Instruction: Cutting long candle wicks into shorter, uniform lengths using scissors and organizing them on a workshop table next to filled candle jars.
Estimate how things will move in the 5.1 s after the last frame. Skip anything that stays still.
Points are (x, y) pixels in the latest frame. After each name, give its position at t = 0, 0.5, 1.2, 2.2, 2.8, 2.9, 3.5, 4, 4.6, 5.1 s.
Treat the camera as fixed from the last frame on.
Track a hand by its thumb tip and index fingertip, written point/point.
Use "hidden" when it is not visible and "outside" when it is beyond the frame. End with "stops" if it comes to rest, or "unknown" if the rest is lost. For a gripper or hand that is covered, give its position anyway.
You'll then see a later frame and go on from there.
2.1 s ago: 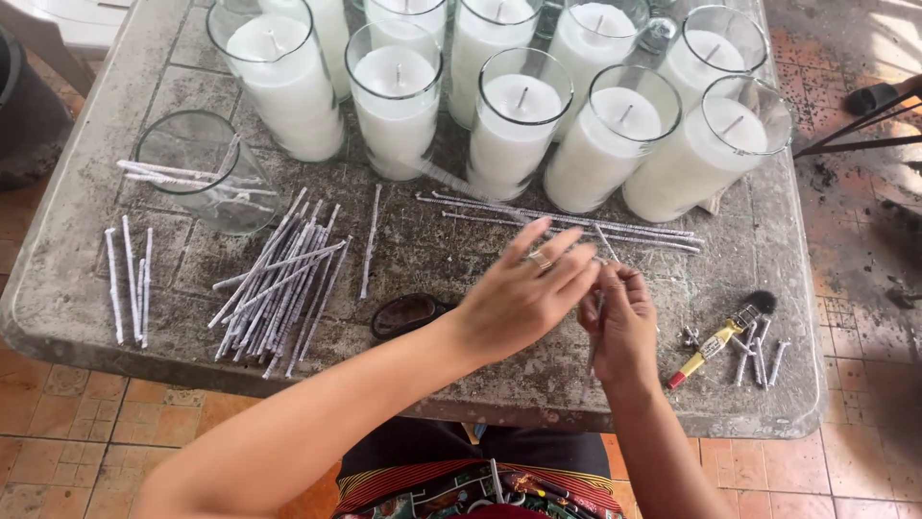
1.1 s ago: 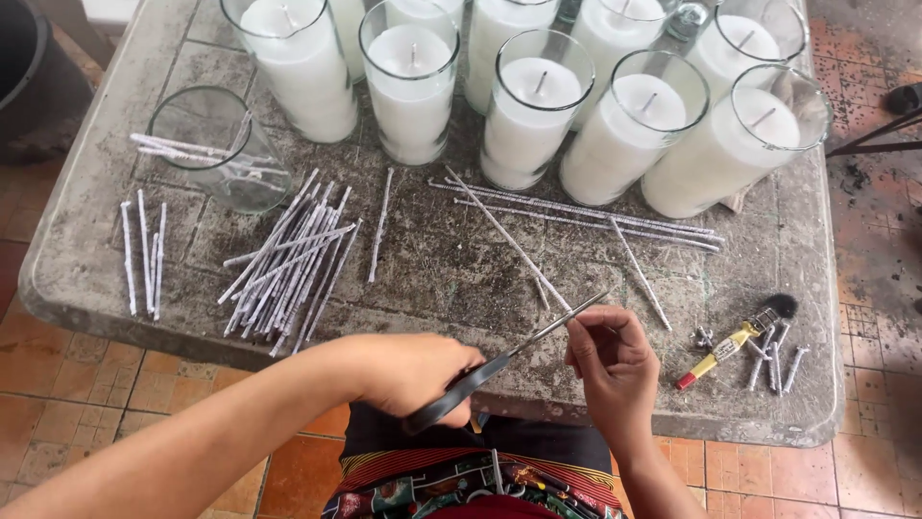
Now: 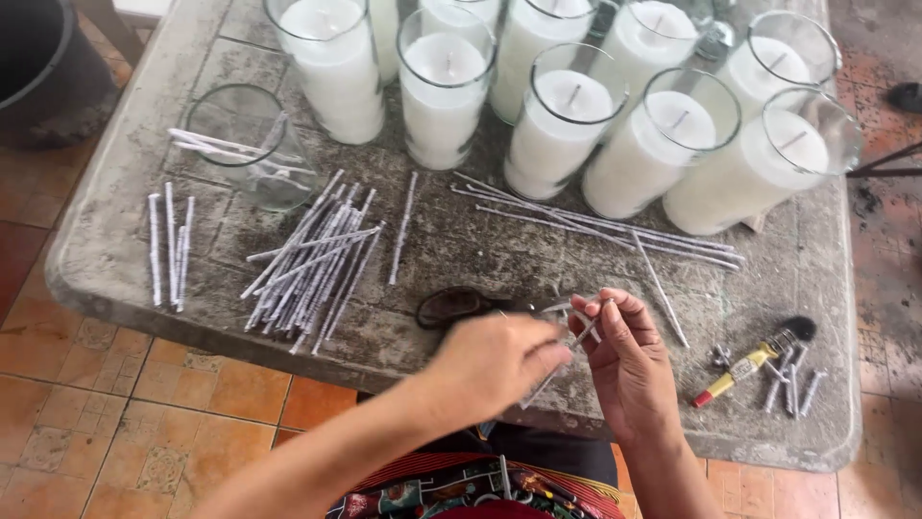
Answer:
short white guide wick: (660, 288) (645, 281) (731, 292) (613, 315) (566, 341) (553, 354) (534, 383) (535, 383) (608, 307) (608, 307)
long white wick: (545, 212) (545, 212) (552, 216) (605, 243) (551, 280) (540, 306) (536, 334) (533, 334) (545, 310) (554, 290)
short white wick piece: (568, 350) (327, 242) (318, 260) stops
left hand: (569, 354)/(562, 336) (324, 264)/(288, 231) (505, 208)/(521, 197) (605, 416)/(603, 309) (569, 368)/(595, 272) (509, 293)/(547, 275) (508, 304)/(502, 318) (514, 304)/(503, 311) (539, 318)/(532, 320) (533, 299)/(544, 278)
right hand: (610, 313)/(607, 298) (664, 306)/(674, 307) (711, 333)/(708, 316) (594, 343)/(569, 316) (565, 386)/(541, 374) (567, 399)/(544, 387) (567, 423)/(540, 416) (563, 423)/(538, 417) (555, 353)/(550, 311) (572, 308)/(564, 297)

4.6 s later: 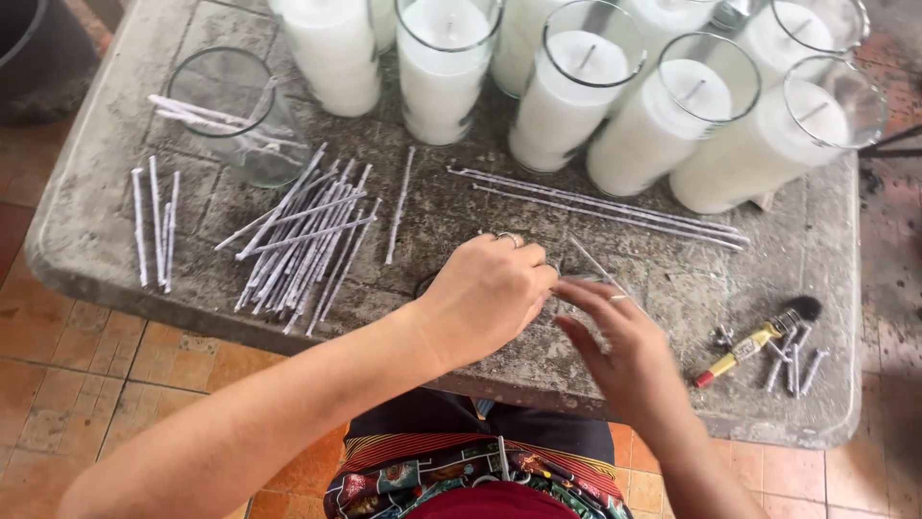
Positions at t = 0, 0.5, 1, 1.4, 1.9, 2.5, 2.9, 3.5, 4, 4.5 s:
black-handled scissors: (428, 285) (428, 285) (479, 317) (506, 327) (502, 326) (485, 268) stops
short white guide wick: (606, 275) (606, 275) (606, 275) (606, 275) (606, 275) (606, 275) (641, 267) (633, 265) (642, 267) (613, 289)
long white wick: (549, 284) (557, 264) (590, 253) (539, 263) (529, 262) (561, 211) stops
short white wick piece: hidden hidden hidden hidden hidden (585, 303) (574, 286) (604, 269) (610, 271) (584, 293)
left hand: (543, 291)/(536, 294) (538, 271)/(549, 250) (434, 355)/(437, 322) (469, 393)/(471, 360) (466, 375)/(473, 363) (570, 317)/(558, 304) (579, 282)/(581, 279) (636, 301)/(612, 239) (614, 359)/(626, 273) (612, 404)/(598, 256)
right hand: (559, 326)/(555, 284) (576, 281)/(569, 271) (604, 267)/(609, 267) (566, 295)/(575, 295) (558, 297)/(567, 299) (607, 269)/(598, 258) (636, 284)/(649, 285) (613, 303)/(605, 294) (610, 314)/(602, 301) (589, 328)/(582, 316)

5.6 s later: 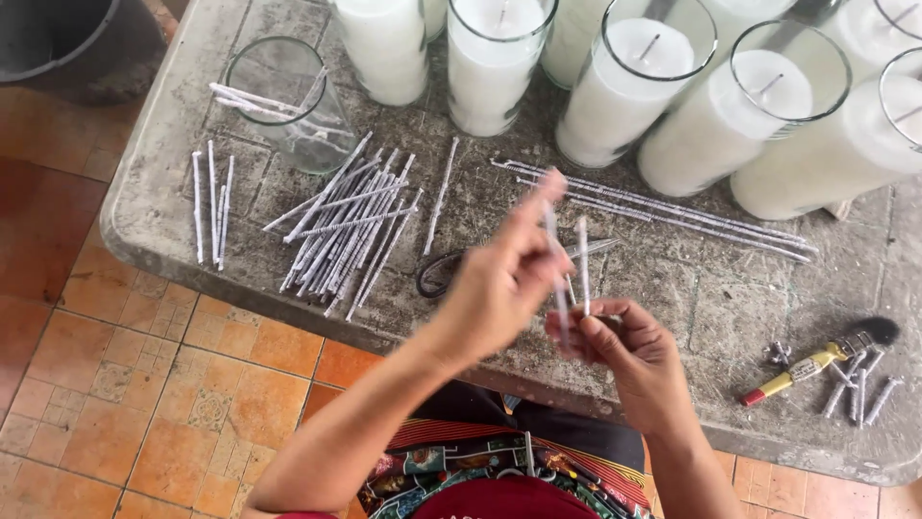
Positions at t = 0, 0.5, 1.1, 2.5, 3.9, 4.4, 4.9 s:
short white guide wick: (585, 281) (714, 300) (779, 310) (733, 277) (837, 323) (880, 368) (659, 294)
long white wick: (611, 209) (611, 209) (634, 219) hidden (216, 203) stops
short white wick piece: (556, 277) (321, 192) stops
long white wick: (653, 200) (653, 200) (653, 200) (653, 200) (658, 202) (655, 216) (662, 140)
left hand: (565, 267)/(554, 178) (557, 291)/(562, 265) (620, 239)/(625, 230) (429, 183)/(421, 158) (596, 210)/(627, 194) (641, 204)/(669, 213) (689, 279)/(652, 149)
right hand: (585, 328)/(576, 318) (698, 330)/(695, 327) (750, 332)/(742, 326) (698, 294)/(689, 347) (788, 363)/(790, 354) (867, 362)/(859, 342) (644, 346)/(618, 326)

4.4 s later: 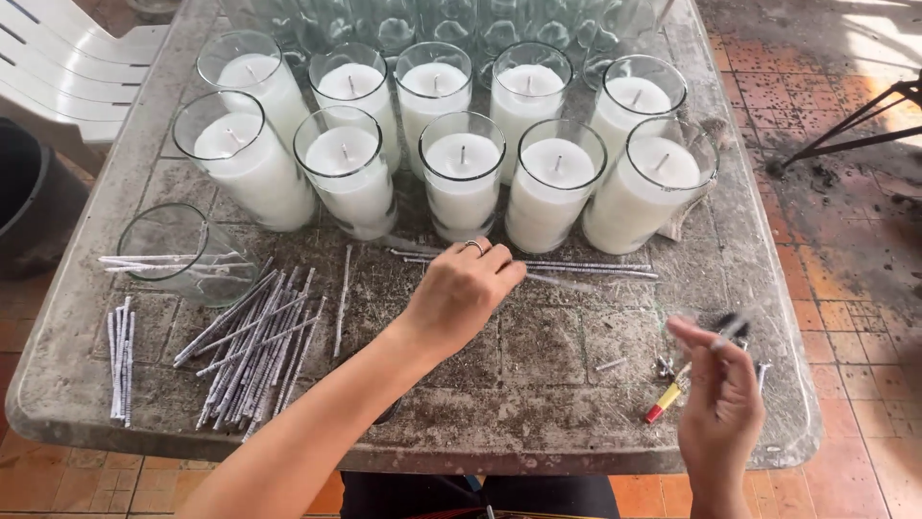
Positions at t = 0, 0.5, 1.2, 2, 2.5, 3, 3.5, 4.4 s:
short white guide wick: (705, 355) (521, 337) (502, 350) (479, 393) (477, 399) (504, 353) (510, 353) (520, 352)
long white wick: (511, 271) (492, 213) (492, 238) (402, 273) (400, 283) (384, 312) (407, 328) (411, 317)
left hand: (491, 266)/(511, 268) (472, 327)/(436, 235) (509, 452)/(462, 345) (411, 346)/(419, 367) (416, 357)/(422, 378) (437, 359)/(444, 366) (458, 360)/(460, 363) (410, 331)/(419, 329)
right hand: (693, 352)/(684, 337) (518, 386)/(497, 373) (495, 380)/(480, 363) (516, 444)/(494, 427) (515, 450)/(491, 431) (524, 367)/(534, 322) (491, 370)/(480, 364) (517, 363)/(530, 354)

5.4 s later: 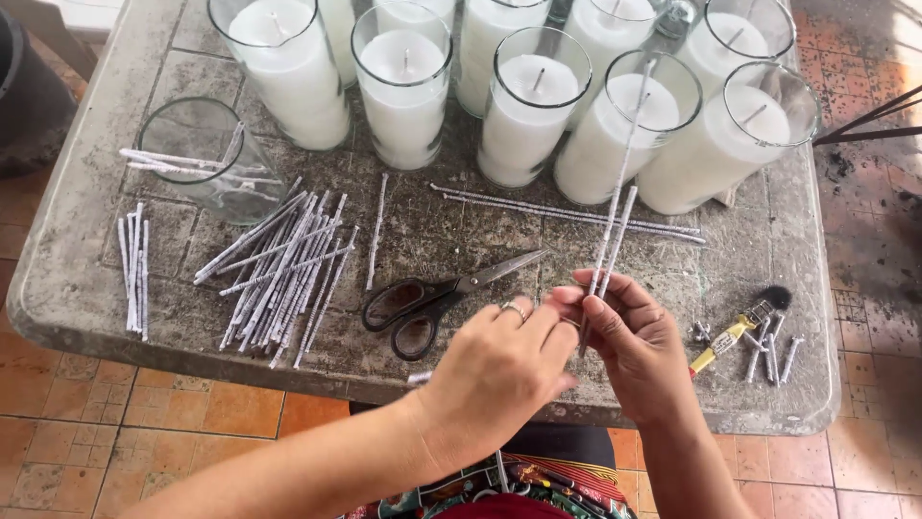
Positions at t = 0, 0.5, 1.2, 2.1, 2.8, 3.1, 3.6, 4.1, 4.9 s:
black-handled scissors: (461, 287) (461, 287) (461, 287) (461, 287) (461, 287) (461, 287) (459, 286) (450, 393) (483, 366)
short white guide wick: (611, 262) (596, 272) (584, 275) (553, 344) (619, 261) stops
long white wick: (594, 288) (592, 296) (580, 299) (547, 382) (586, 425) (575, 426) (605, 380) (583, 289) (537, 320)
left hand: (569, 382)/(556, 337) (563, 360)/(572, 360) (577, 347)/(558, 377) (495, 271)/(501, 291) (516, 288)/(519, 301) (515, 296)/(512, 306) (401, 322)/(434, 264) (419, 450)/(429, 434) (448, 430)/(468, 389)
right hand: (590, 305)/(579, 278) (593, 304)/(571, 273) (575, 321)/(559, 300) (552, 395)/(529, 378) (538, 321)/(539, 294) (530, 305)/(519, 294) (598, 271)/(572, 260) (582, 302)/(572, 310) (533, 336)/(540, 342)

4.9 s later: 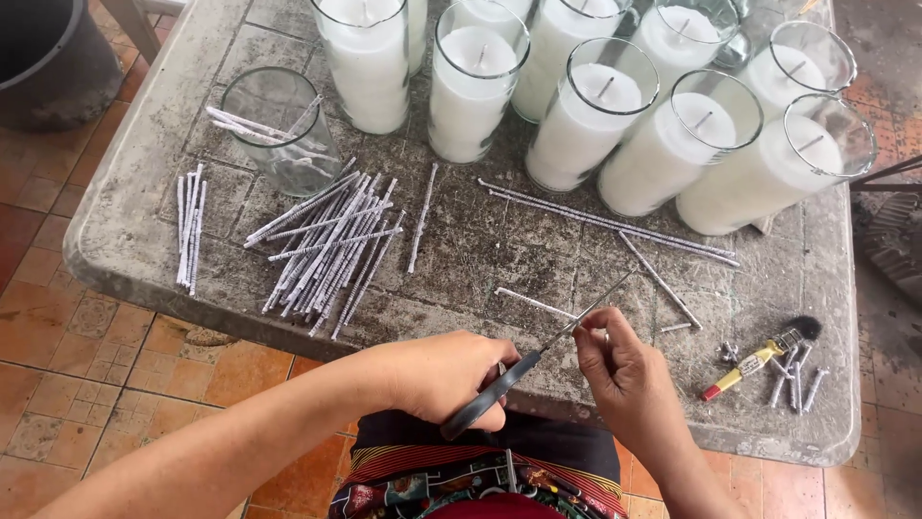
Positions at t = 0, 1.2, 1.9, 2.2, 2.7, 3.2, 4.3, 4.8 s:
black-handled scissors: (533, 358) (524, 362) (539, 343) (499, 358) (497, 273) stops
short white guide wick: (660, 280) (660, 280) (660, 280) (660, 280) (660, 280) (660, 280) (660, 286) (709, 278)
long white wick: (579, 323) (620, 295) (621, 297) (615, 287) (642, 278) (628, 294) hidden hidden
short white wick piece: hidden hidden hidden (674, 326) (697, 315) (639, 284) hidden hidden
left hand: (493, 416)/(509, 381) (490, 426)/(506, 413) (529, 396)/(528, 396) (477, 379)/(496, 371) (582, 303)/(605, 298) (618, 319)/(622, 294) (553, 293)/(563, 254) (539, 238)/(572, 207)
right hand: (577, 337)/(582, 344) (736, 290)/(740, 281) (709, 286)/(712, 279) (704, 259)/(691, 246) (760, 283)/(756, 270) (657, 284)/(650, 277) (672, 313)/(687, 307) (730, 323)/(734, 320)

